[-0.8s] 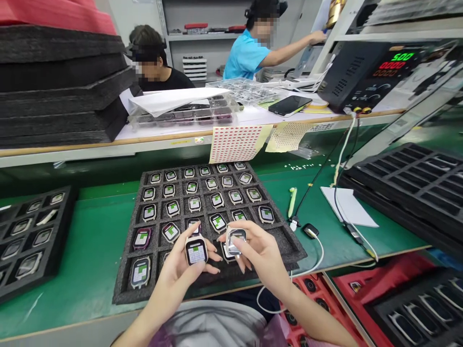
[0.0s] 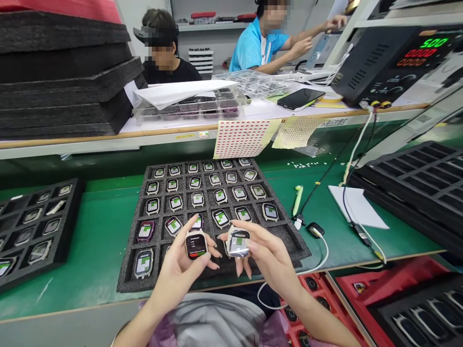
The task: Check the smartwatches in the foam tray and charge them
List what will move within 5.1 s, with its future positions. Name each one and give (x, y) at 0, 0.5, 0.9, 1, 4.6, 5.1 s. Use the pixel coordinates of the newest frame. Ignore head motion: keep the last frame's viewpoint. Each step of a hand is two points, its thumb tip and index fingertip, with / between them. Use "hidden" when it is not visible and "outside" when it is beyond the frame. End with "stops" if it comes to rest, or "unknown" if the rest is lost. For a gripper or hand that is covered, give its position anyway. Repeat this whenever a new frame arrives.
black foam tray of smartwatches with dark screens: hidden hidden hidden hidden (204, 240) (217, 252)
black charging puck with white cable: (315, 229) (315, 229) (315, 229) (315, 229) (315, 229) (345, 226)
silver smartwatch with lit test screen: (238, 243) (238, 245) (240, 248) (246, 250) hidden hidden
right hand: (245, 240)/(234, 222) (242, 258)/(235, 224) (239, 267)/(237, 224) (246, 268)/(240, 224) (291, 246)/(294, 258) (371, 244)/(367, 253)

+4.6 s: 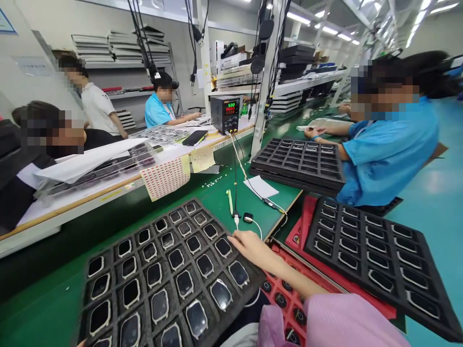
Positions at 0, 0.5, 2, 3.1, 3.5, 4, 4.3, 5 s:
black foam tray of smartwatches with dark screens: (166, 284) (179, 285) (155, 268) stops
black charging puck with white cable: (248, 218) (253, 202) (120, 277) (119, 291) stops
silver square smartwatch: (96, 266) (96, 266) (93, 260) (93, 283) stops
right hand: (229, 236)/(235, 244) (259, 206)/(261, 213) (91, 274)/(86, 265) (97, 287)/(82, 282) (97, 289)/(84, 280) stops

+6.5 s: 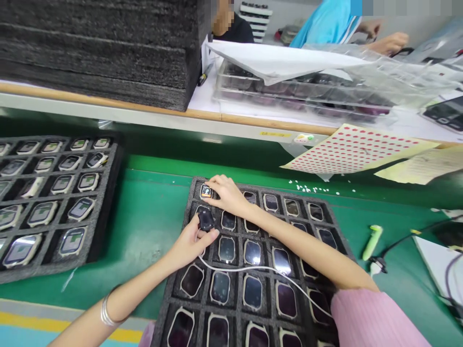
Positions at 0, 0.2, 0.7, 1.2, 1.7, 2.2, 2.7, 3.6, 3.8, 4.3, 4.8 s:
black charging puck with white cable: (205, 220) (208, 220) (228, 228) (227, 234) (228, 238) (224, 228) (237, 233) (242, 243) (242, 243) (242, 244) (236, 232)
silver square smartwatch: (228, 194) (228, 194) (235, 214) (228, 230) (228, 234) (234, 203) (229, 197) stops
silver square smartwatch: (250, 197) (250, 197) (250, 197) (250, 197) (250, 197) (250, 199) (251, 201) (243, 239) (243, 239) (242, 240) (246, 220)
left hand: (217, 230)/(213, 223) (221, 232)/(216, 227) (245, 249)/(238, 232) (237, 235)/(234, 232) (237, 238)/(232, 237) (237, 241)/(230, 233) (253, 246)/(245, 238) (255, 244)/(249, 242) (253, 244)/(248, 244) (253, 245)/(246, 243) (252, 246)/(244, 234)
right hand: (205, 198)/(205, 184) (219, 197)/(216, 187) (233, 223)/(228, 206) (230, 241)/(222, 222) (231, 244)/(222, 224) (230, 213)/(228, 195) (247, 207)/(248, 198) (243, 250)/(235, 229) (243, 250)/(236, 229) (243, 254)/(237, 230) (248, 231)/(244, 211)

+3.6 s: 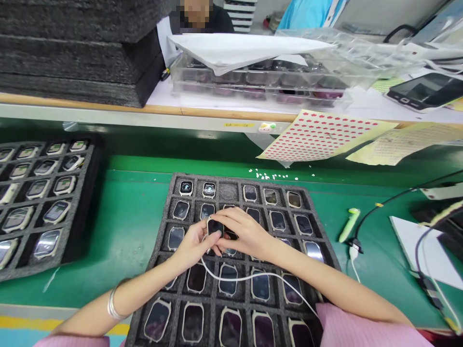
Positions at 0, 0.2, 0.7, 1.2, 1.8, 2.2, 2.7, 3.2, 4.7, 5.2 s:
black charging puck with white cable: (215, 231) (215, 231) (215, 233) (211, 222) (231, 235) (229, 229) (227, 238) (230, 244) (231, 229) (234, 236)
silver square smartwatch: (216, 227) (216, 227) (216, 229) (221, 210) (228, 191) stops
silver square smartwatch: (250, 193) (250, 193) (250, 193) (250, 193) (250, 193) (239, 222) (228, 234) (230, 239) (250, 193) (250, 193)
silver square smartwatch: (271, 196) (271, 196) (271, 196) (271, 196) (271, 196) (271, 196) (271, 196) (271, 196) (247, 217) (237, 231)
left hand: (225, 231)/(223, 230) (224, 231)/(222, 233) (224, 232)/(221, 232) (224, 233)/(220, 223) (246, 247)/(239, 239) (242, 252)/(239, 231) (240, 241)/(237, 234) (241, 246)/(240, 238) (249, 261)/(245, 241) (248, 240)/(246, 233)
right hand: (216, 238)/(209, 219) (216, 238)/(210, 219) (216, 241)/(210, 219) (222, 220)/(219, 201) (251, 199)/(245, 189) (240, 231)/(234, 210) (231, 245)/(222, 226) (231, 253)/(223, 229) (250, 227)/(240, 209) (240, 244)/(228, 226)

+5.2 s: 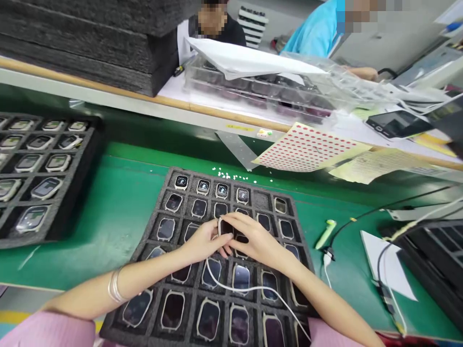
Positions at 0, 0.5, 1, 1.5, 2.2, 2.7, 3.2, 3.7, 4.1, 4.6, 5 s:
black charging puck with white cable: (223, 230) (225, 236) (227, 238) (227, 238) (222, 218) (221, 223) (242, 248) (236, 244) (234, 241) (236, 247) (238, 244)
silver square smartwatch: (226, 227) (226, 232) (228, 234) (227, 234) (245, 212) (258, 197) (263, 203) stops
silver square smartwatch: (281, 205) (281, 205) (281, 205) (281, 205) hidden hidden (286, 208) (245, 245) (237, 239) (239, 244) (242, 241)
left hand: (235, 234)/(234, 229) (236, 239)/(234, 233) (235, 239)/(233, 234) (234, 239)/(234, 232) (235, 229)/(233, 236) (236, 238)/(228, 230) (255, 262)/(247, 253) (250, 263)/(246, 240) (245, 246)/(241, 240) (245, 251)/(241, 246) (244, 244)/(241, 250)

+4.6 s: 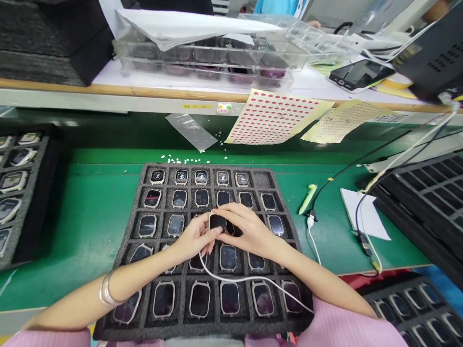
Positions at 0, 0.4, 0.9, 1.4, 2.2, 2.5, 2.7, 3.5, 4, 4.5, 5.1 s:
black charging puck with white cable: (216, 226) (218, 222) (214, 226) (219, 226) (218, 231) (219, 231) (221, 240) (219, 228) (218, 221) (214, 225) (217, 229)
silver square smartwatch: (218, 223) (220, 219) (216, 223) (220, 224) (220, 229) (221, 229) (223, 239) (220, 226) (219, 220) (215, 225) (220, 230)
left hand: (224, 228)/(222, 224) (221, 221)/(222, 227) (224, 228)/(224, 221) (227, 228)/(224, 228) (226, 233)/(221, 237) (224, 233)/(224, 238) (224, 242)/(223, 248) (227, 228)/(223, 231) (222, 218)/(223, 223) (223, 224)/(222, 225) (224, 230)/(222, 218)
right hand: (217, 232)/(211, 214) (218, 231)/(213, 210) (217, 231)/(211, 215) (221, 229)/(215, 212) (218, 239)/(214, 216) (227, 236)/(217, 219) (231, 249)/(219, 227) (221, 237)/(215, 212) (222, 229)/(215, 207) (218, 234)/(210, 214) (221, 242)/(212, 216)

